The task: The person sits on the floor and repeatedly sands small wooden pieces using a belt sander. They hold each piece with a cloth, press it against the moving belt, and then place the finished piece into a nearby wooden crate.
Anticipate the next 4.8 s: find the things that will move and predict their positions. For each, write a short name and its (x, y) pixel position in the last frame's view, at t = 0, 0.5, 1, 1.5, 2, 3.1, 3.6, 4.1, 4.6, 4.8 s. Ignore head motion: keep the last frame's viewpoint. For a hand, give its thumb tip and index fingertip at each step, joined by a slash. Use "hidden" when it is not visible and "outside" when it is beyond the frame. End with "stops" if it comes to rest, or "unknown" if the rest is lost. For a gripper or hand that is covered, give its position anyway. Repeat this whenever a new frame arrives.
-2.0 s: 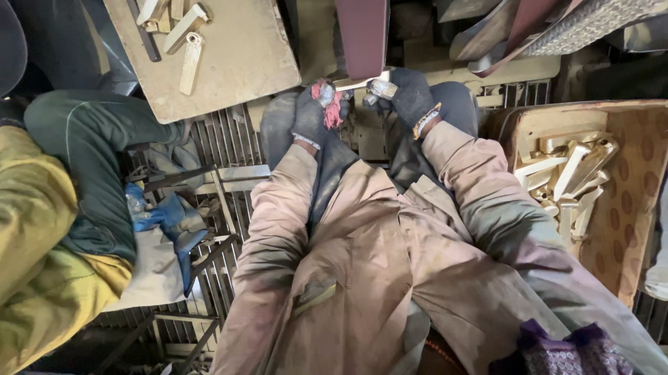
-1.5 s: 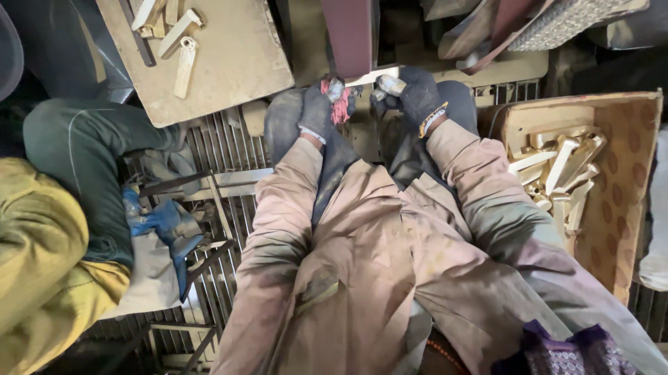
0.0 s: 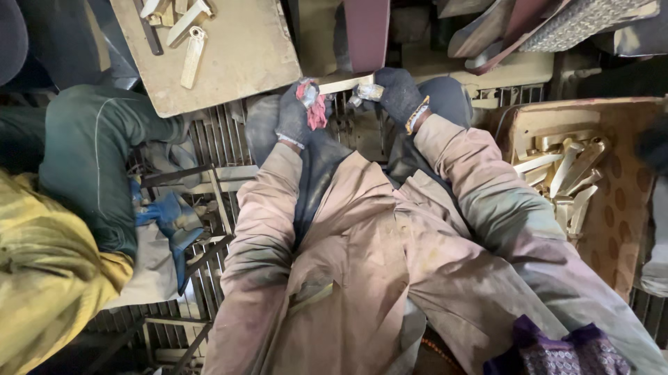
brass lever handle: (345, 84) (344, 84) (351, 81) (351, 82) (356, 82) (369, 92) (385, 110) (384, 74) stops
left hand: (312, 91)/(314, 84) (313, 90)/(316, 87) (315, 86)/(318, 80) (321, 85)/(324, 86) (327, 84)/(327, 74) (329, 100)/(335, 90) (341, 125)/(349, 108) (352, 82)/(353, 78) (354, 80)/(351, 64) (354, 78)/(350, 62)

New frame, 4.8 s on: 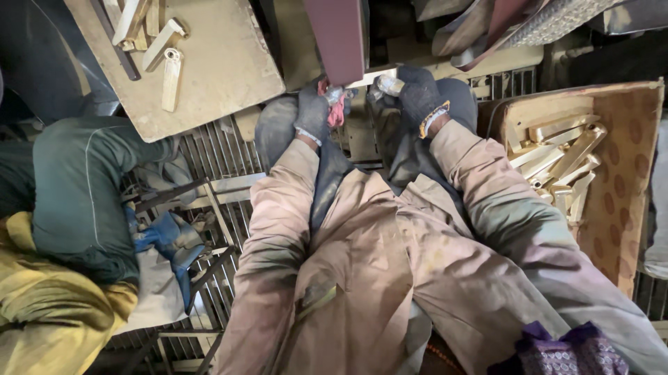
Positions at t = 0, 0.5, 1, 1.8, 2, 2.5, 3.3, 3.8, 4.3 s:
brass lever handle: (367, 78) (364, 79) (356, 80) (352, 85) (348, 82) (347, 86) (342, 103) (339, 86) (338, 88)
left hand: (337, 82)/(332, 66) (333, 87)/(329, 71) (326, 92)/(328, 80) (320, 94)/(319, 81) (318, 92)/(319, 80) (317, 96)/(318, 85) (300, 122)/(307, 112) (304, 97)/(308, 92) (300, 94)/(305, 89)
right hand: (384, 80)/(379, 76) (379, 86)/(375, 82) (377, 84)/(371, 70) (368, 88)/(365, 78) (364, 82)/(361, 81) (364, 89)/(360, 87) (367, 111)/(361, 96) (353, 87)/(354, 91) (354, 88)/(351, 85)

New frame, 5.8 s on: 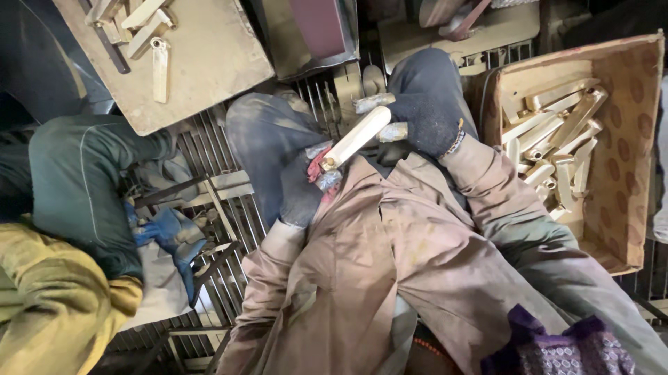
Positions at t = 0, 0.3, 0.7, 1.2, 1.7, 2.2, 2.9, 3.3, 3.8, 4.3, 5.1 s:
brass lever handle: (357, 138) (358, 144) (358, 127) (344, 60) (353, 56) (353, 54) (350, 60) (347, 61) (346, 78) (365, 128) (348, 84)
left hand: (331, 171)/(330, 146) (329, 177)/(327, 152) (323, 154)/(326, 131) (320, 72)/(322, 72) (320, 60)/(328, 60) (320, 68)/(325, 63) (319, 72)/(318, 63) (316, 75)/(315, 65) (318, 108)/(321, 91) (342, 168)/(336, 139) (309, 111)/(312, 90)
right hand: (380, 137)/(365, 112) (382, 145)/(368, 116) (376, 132)/(370, 111) (374, 58)/(370, 57) (373, 49)/(369, 49) (368, 50)/(364, 50) (362, 56)/(359, 52) (360, 61)/(358, 54) (366, 78)/(363, 70) (386, 135)/(370, 110) (372, 89)/(366, 72)

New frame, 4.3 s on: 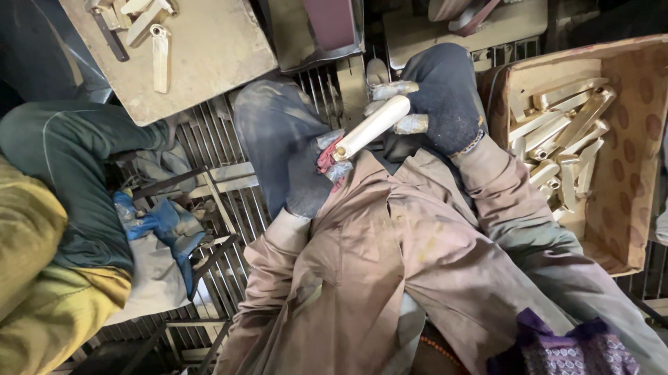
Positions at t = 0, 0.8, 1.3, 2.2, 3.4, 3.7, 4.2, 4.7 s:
brass lever handle: (373, 126) (358, 81) (348, 55) (337, 58) (358, 80) (375, 109) (382, 113) (388, 110)
left hand: (348, 166)/(342, 136) (315, 107)/(319, 86) (312, 64)/(314, 61) (297, 69)/(301, 58) (312, 109)/(327, 103) (347, 131)/(353, 137) (359, 150)/(364, 133) (363, 145)/(370, 131)
right hand: (396, 133)/(380, 108) (380, 86)/(375, 68) (361, 50)/(356, 52) (348, 55)/(347, 54) (376, 84)/(382, 74) (394, 103)/(402, 77) (416, 92)/(418, 78) (418, 87)/(424, 79)

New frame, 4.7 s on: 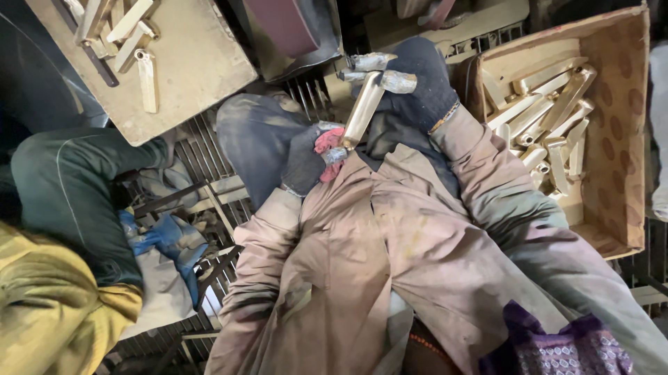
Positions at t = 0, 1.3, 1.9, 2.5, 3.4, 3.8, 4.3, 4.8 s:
brass lever handle: (363, 108) (549, 113) (549, 113) (549, 113) hidden hidden hidden hidden
brass lever handle: (147, 81) (147, 81) (147, 81) (141, 76) (201, 127) (306, 151) (347, 130) (334, 139)
left hand: (335, 144)/(341, 130) (330, 137)/(333, 122) (261, 124)/(265, 110) (143, 98)/(139, 97) (188, 163)/(192, 151) (276, 154)/(292, 143) (296, 153)/(300, 141) (307, 163)/(300, 137)
right hand: (376, 83)/(382, 74) (462, 94)/(460, 76) (373, 71)/(385, 68) (356, 63)/(353, 52) (345, 78)/(344, 67) (309, 169)/(278, 129) (364, 117)/(354, 108) (356, 145)/(343, 123)

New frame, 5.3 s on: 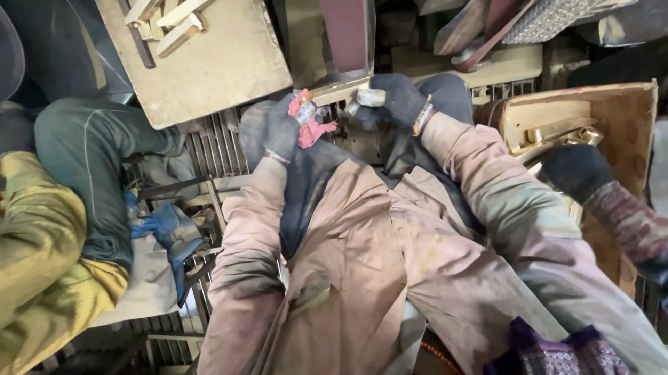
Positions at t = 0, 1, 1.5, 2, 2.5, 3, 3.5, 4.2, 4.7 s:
brass lever handle: (340, 94) (336, 78) (341, 78) (349, 76) (358, 70) (363, 81) (348, 109) (335, 76) (335, 77)
left hand: (305, 107)/(306, 91) (321, 102)/(309, 82) (303, 84)/(313, 76) (308, 82)/(318, 75) (327, 82)/(329, 73) (324, 92)/(327, 80) (302, 119)/(310, 104) (302, 91)/(301, 77) (302, 84)/(305, 72)
right hand: (362, 93)/(356, 96) (352, 70)/(353, 75) (357, 70)/(357, 76) (364, 67)/(361, 71) (368, 68)/(367, 65) (374, 88)/(372, 73) (370, 123)/(367, 108) (348, 77)/(346, 78) (349, 75)/(348, 77)

